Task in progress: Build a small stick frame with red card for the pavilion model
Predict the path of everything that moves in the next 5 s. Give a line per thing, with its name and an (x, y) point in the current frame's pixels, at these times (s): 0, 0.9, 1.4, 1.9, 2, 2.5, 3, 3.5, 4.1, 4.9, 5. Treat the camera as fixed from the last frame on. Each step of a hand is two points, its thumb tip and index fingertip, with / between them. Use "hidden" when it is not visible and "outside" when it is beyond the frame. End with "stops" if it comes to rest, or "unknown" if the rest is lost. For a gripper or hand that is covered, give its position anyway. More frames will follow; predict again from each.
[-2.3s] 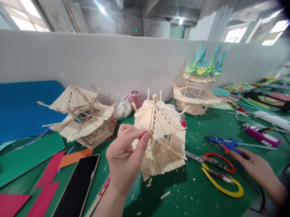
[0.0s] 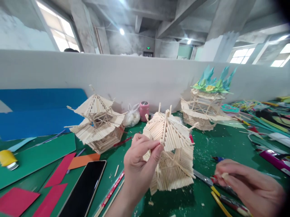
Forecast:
right hand: (220, 179)/(218, 175) (167, 140)/(158, 137) (165, 140)/(156, 138) (163, 141)/(155, 139) (163, 141)/(155, 139) (168, 141)/(157, 135) (166, 142)/(156, 141) stops

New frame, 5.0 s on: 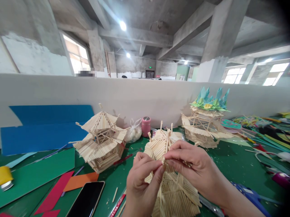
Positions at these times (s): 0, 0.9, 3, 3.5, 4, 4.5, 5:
wooden stick pavilion model: (170, 172) (170, 172) (170, 172) (170, 172) (170, 172) (177, 172) (178, 171)

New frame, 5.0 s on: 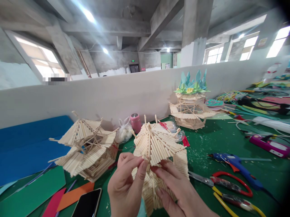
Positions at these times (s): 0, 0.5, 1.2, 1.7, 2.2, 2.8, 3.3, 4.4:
left hand: (145, 165)/(147, 162) (146, 168)/(146, 158) (146, 165)/(146, 160) (145, 165)/(147, 162) (146, 165)/(147, 162) (145, 165)/(147, 164) (146, 166)/(147, 164) (124, 175)/(125, 168)
right hand: (160, 190)/(151, 169) (160, 189)/(151, 170) (159, 188)/(150, 170) (159, 189)/(150, 170) (159, 189)/(149, 170) (159, 188)/(150, 170) (159, 188)/(149, 170) (172, 196)/(160, 180)

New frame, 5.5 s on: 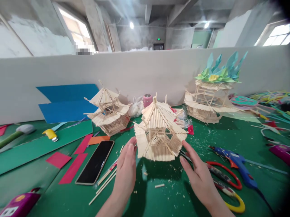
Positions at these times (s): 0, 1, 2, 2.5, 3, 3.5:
short wooden stick: (159, 186) (157, 187) (164, 172) (158, 171) (157, 184) (157, 184)
tiny wooden stick offcut: hidden hidden hidden hidden (168, 173) (149, 170)
left hand: (131, 145)/(135, 139) (144, 179)/(148, 178) (167, 173)/(167, 181) (160, 168)/(162, 178) (158, 171)/(152, 187) (151, 170)/(149, 178)
right hand: (183, 159)/(183, 143) (164, 188)/(156, 187) (169, 173)/(164, 175) (177, 175)/(173, 171) (169, 171)/(168, 178) (172, 172)/(167, 163)

